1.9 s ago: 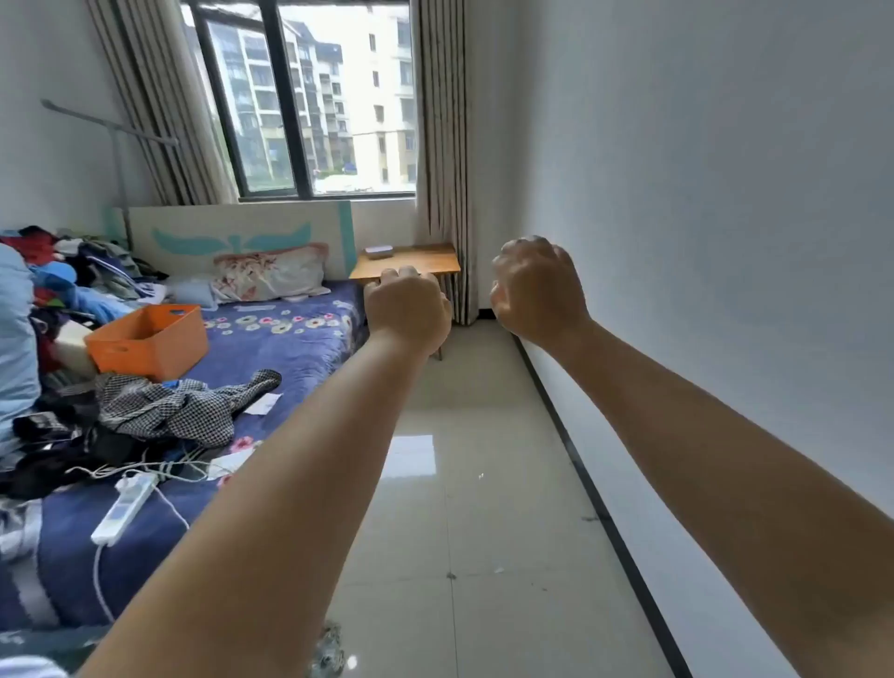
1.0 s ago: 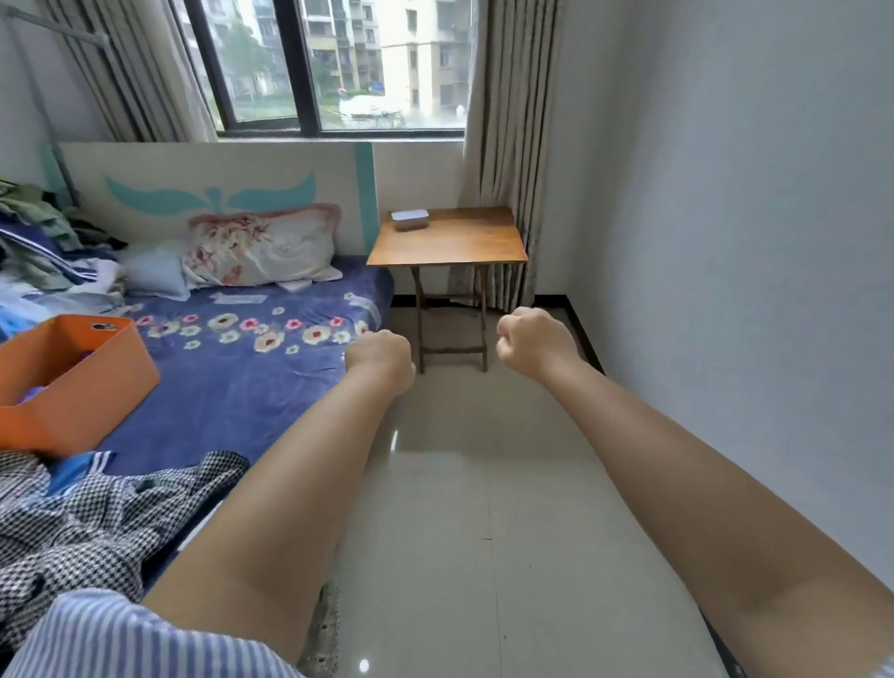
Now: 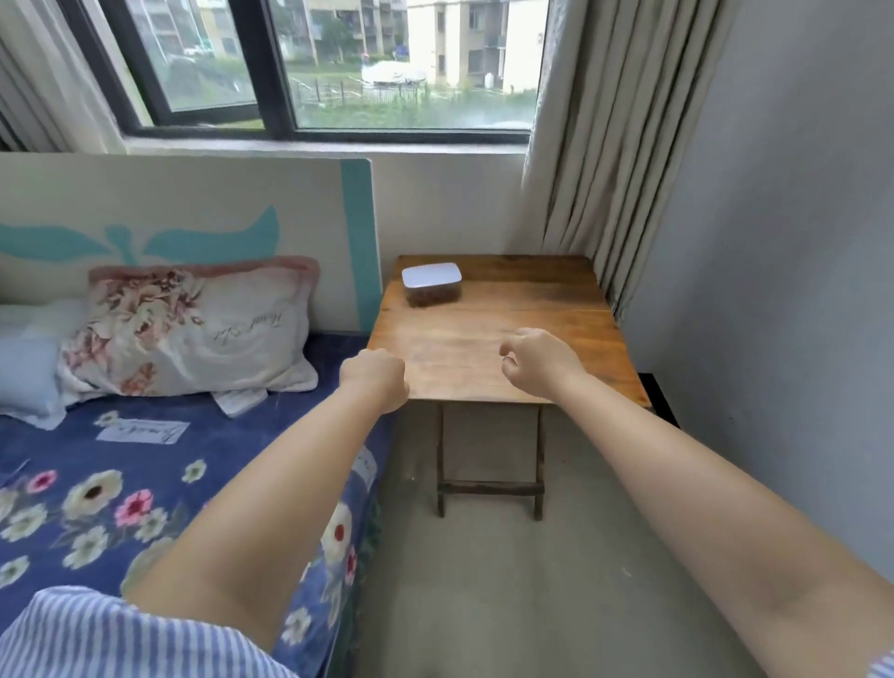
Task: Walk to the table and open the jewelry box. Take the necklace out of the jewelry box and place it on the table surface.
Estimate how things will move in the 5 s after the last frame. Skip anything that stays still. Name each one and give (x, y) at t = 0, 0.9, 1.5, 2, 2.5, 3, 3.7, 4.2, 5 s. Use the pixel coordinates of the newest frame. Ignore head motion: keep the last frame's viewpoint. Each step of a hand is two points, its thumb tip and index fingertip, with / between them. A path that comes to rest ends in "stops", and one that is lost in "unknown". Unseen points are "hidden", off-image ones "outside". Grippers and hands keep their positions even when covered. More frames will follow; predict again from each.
clear jewelry box with white lid: (432, 282) (432, 282) (432, 283) (432, 336) stops
rose-gold necklace with flower pendant: hidden hidden hidden hidden hidden (404, 358) (404, 358) (404, 358) (424, 331)
left hand: (395, 375)/(387, 379) (401, 274)/(399, 280) (408, 292)/(410, 292) (405, 341)/(403, 340) (400, 333)/(399, 331) (402, 332)/(402, 328) (400, 365)/(406, 370) (400, 355)/(398, 361) (394, 360)/(401, 369)
right hand: (507, 351)/(502, 351) (459, 271)/(458, 277) (460, 296)/(457, 289) (468, 347)/(467, 348) (463, 337)/(461, 338) (460, 322)/(468, 315) (435, 361)/(436, 365) (440, 360)/(436, 366) (444, 352)/(441, 357)

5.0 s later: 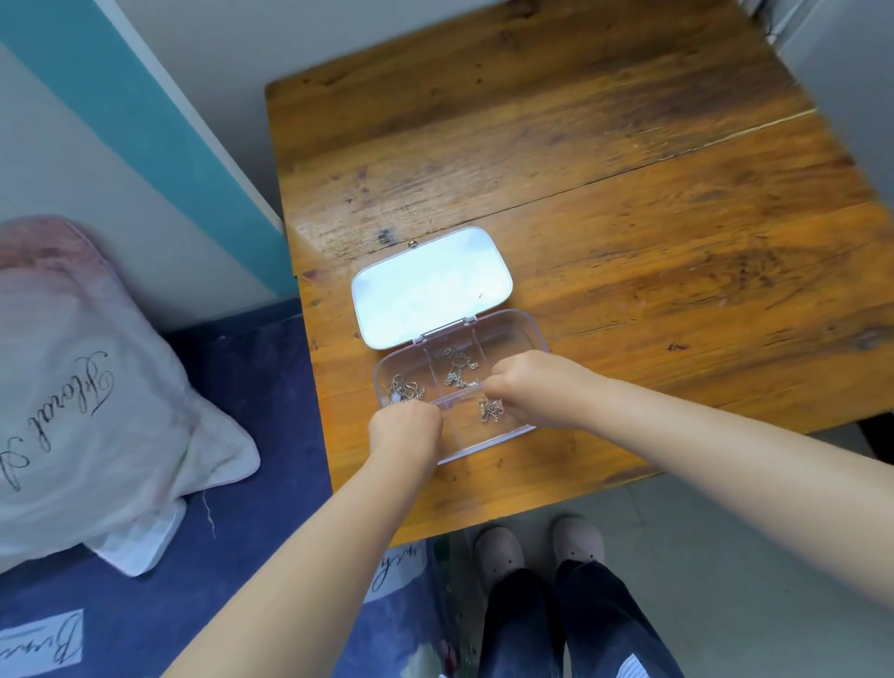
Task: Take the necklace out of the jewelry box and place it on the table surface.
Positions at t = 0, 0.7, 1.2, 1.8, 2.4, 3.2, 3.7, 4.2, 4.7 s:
rose-gold necklace with flower pendant: (461, 398) (511, 352) (725, 87) (696, 251) (723, 284) (729, 290) stops
twisted silver necklace with round pendant: (490, 408) (711, 212) (861, 69) (795, 255) (785, 279) (801, 287) stops
gold necklace with red pendant: (530, 394) (530, 394) (530, 394) (530, 394) (530, 394) (511, 405) (522, 395) (533, 385) (530, 380)
left hand: (399, 436)/(417, 435) (588, 207)/(583, 215) (745, 2)/(728, 14) (746, 354)/(747, 348) (784, 393)/(768, 385) (391, 447)/(389, 442) (443, 378)/(453, 373) (449, 371)/(456, 359) (444, 354)/(435, 364)
right hand: (506, 386)/(498, 391) (784, 155)/(764, 182) outside (830, 337)/(849, 349) (836, 375)/(846, 385) (524, 389)/(533, 406) (521, 381)/(520, 383) (536, 369)/(541, 372) (538, 375)/(543, 376)

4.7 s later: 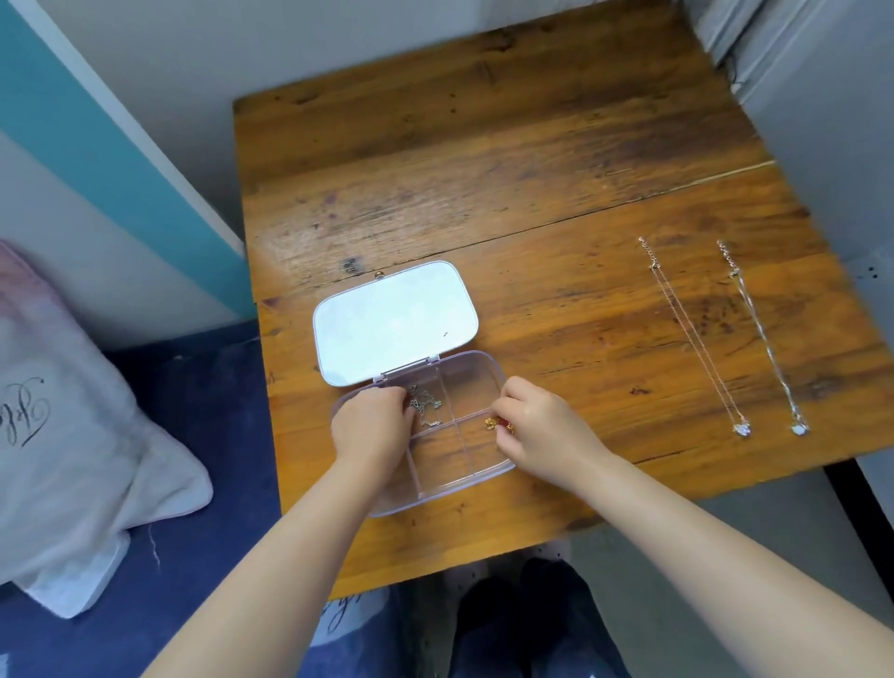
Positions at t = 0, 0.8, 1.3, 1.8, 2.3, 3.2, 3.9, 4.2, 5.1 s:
gold necklace with red pendant: (493, 422) (497, 433) (496, 431) (496, 432) (505, 431) (679, 102) (645, 113) (644, 141) (655, 145)
thin beaded silver necklace: (425, 404) hidden hidden hidden (436, 404) (586, 115) (611, 109) (607, 132) (611, 162)
left hand: (406, 393)/(397, 402) (411, 393)/(416, 386) (415, 394)/(418, 390) (400, 428)/(401, 412) (419, 381)/(422, 370) (541, 76)/(591, 93) (618, 153)/(626, 162) (635, 196)/(630, 202) (581, 237)/(570, 249)
right hand: (500, 420)/(505, 422) (507, 428)/(496, 423) (504, 428)/(491, 416) (504, 432)/(495, 424) (507, 425)/(494, 405) outside (682, 145)/(677, 143) (678, 190)/(675, 194) (691, 235)/(685, 227)

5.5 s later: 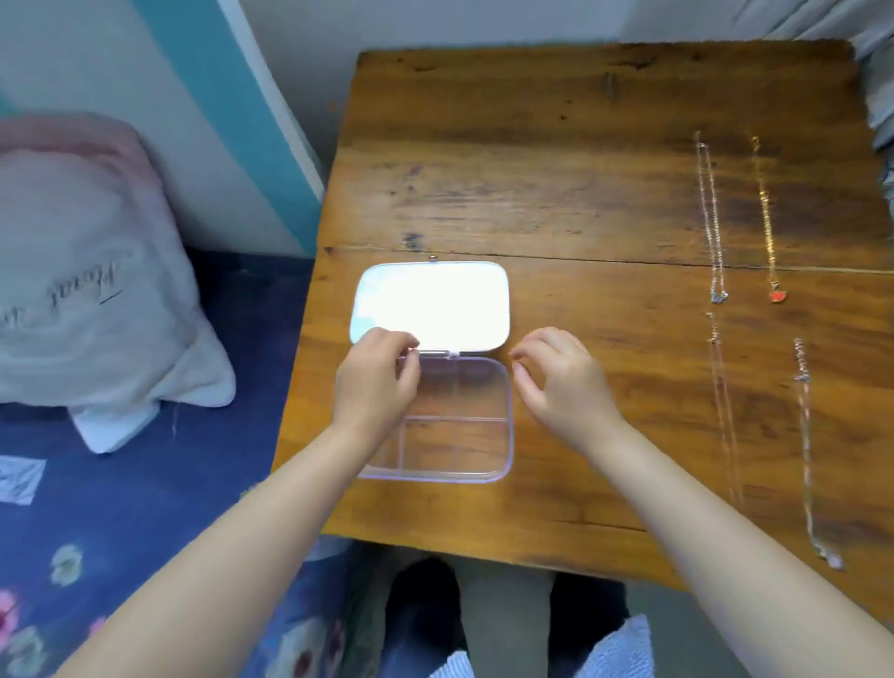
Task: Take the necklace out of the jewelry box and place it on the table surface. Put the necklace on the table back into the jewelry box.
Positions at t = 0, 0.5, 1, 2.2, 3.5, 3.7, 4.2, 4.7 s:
silver necklace with white oval pendant: (370, 396) (370, 396) (366, 395) outside (863, 429) stops
left hand: (410, 354)/(413, 352) (344, 430)/(353, 410) (346, 428)/(353, 410) (689, 357)/(667, 343) (661, 437)/(641, 388) (547, 418)/(539, 379) (358, 413)/(349, 355) (345, 391)/(349, 340)
right hand: (519, 362)/(515, 365) (379, 393)/(382, 397) (375, 386)/(373, 398) outside (815, 537)/(781, 508) (659, 472)/(648, 444) (495, 321)/(533, 310) (511, 363)/(506, 351)

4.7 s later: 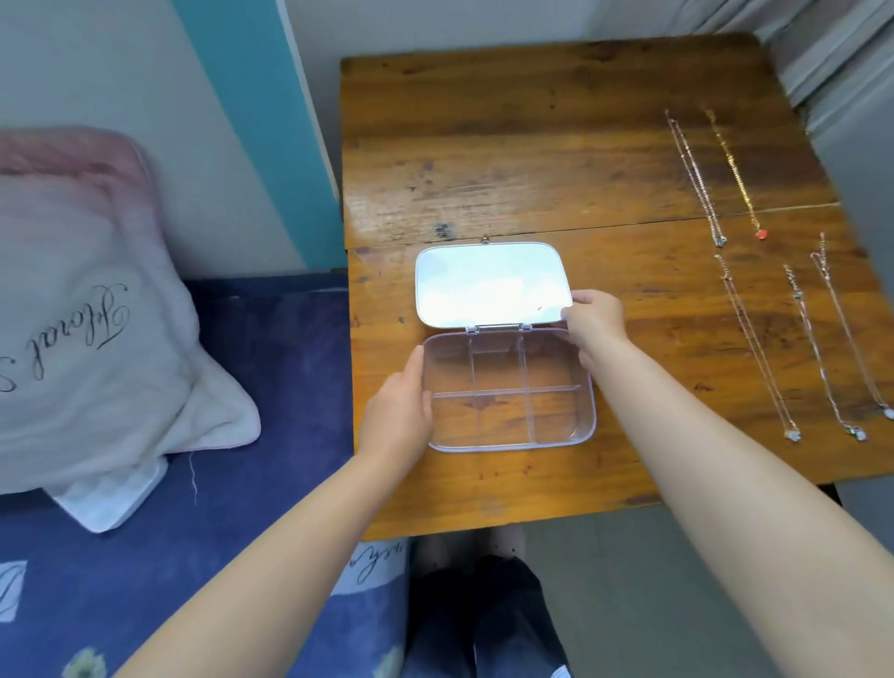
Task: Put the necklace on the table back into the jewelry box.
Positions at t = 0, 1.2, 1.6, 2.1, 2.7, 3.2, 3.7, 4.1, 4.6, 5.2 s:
clear jewelry box with white lid: (503, 347) (515, 267) stops
rose-gold necklace with flower pendant: (756, 348) (756, 348) (756, 348) (746, 334) (740, 345) (655, 293) (465, 242) (461, 198) (476, 236) (461, 279)
twisted silver necklace with round pendant: (817, 352) (817, 352) (817, 352) (817, 352) (823, 352) (835, 315) (630, 233) (547, 211) (529, 224) (511, 260)
left hand: (424, 382)/(416, 331) (622, 389)/(626, 375) (774, 470)/(772, 439) (781, 477)/(788, 451) (721, 414)/(716, 410) (673, 262)/(726, 270) (457, 191)/(489, 195) (451, 121)/(486, 117) (452, 159)/(485, 155) (451, 226)/(468, 238)
right hand: (571, 326)/(558, 318) (790, 383)/(770, 369) outside (893, 427)/(884, 406) (847, 461)/(855, 455) (842, 297)/(844, 294) (639, 226)/(647, 223) (598, 191)/(599, 184) (569, 190)/(568, 185) (547, 239)/(547, 236)

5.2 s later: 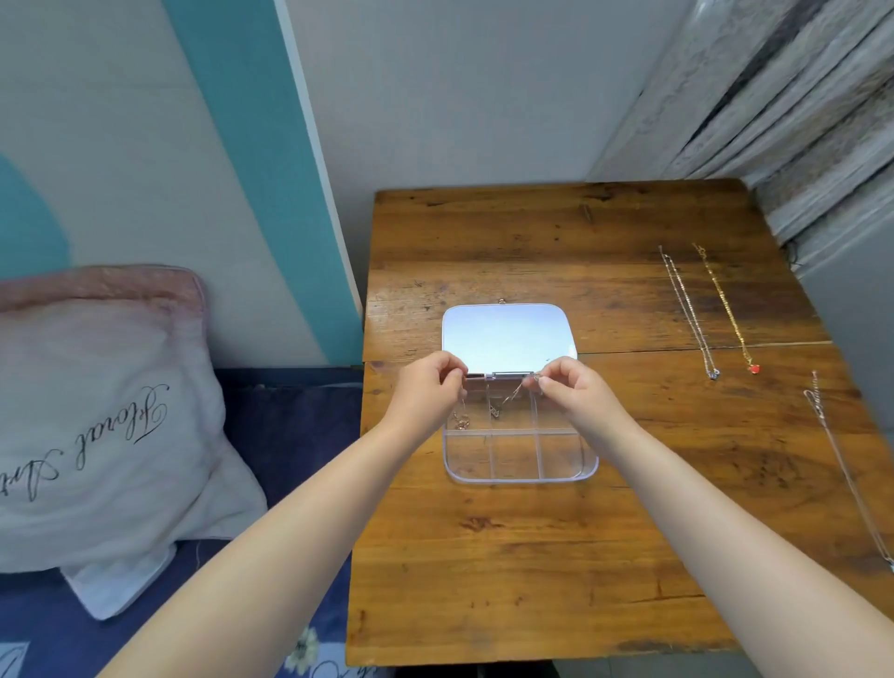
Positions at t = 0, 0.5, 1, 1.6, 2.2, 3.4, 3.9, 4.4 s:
gold necklace with red pendant: (726, 309) (726, 309) (726, 309) (726, 301) (725, 320) (605, 366) (570, 412) (562, 416)
thin beaded silver necklace: (689, 313) (689, 313) (689, 313) (682, 304) (670, 336) (514, 396) (542, 393) (575, 395)
left hand: (453, 367)/(468, 376) (450, 408)/(457, 403) (622, 377)/(621, 370) (698, 372)/(696, 371) (664, 390)/(653, 387) (529, 360)/(543, 362) (561, 355)/(573, 350) (596, 370)/(612, 368)
right hand: (539, 381)/(537, 384) (533, 406)/(526, 408) (748, 375)/(745, 364) (754, 390)/(763, 384) (743, 383)/(738, 381) (657, 323)/(632, 324) (579, 393)/(575, 398) (616, 428)/(591, 416)

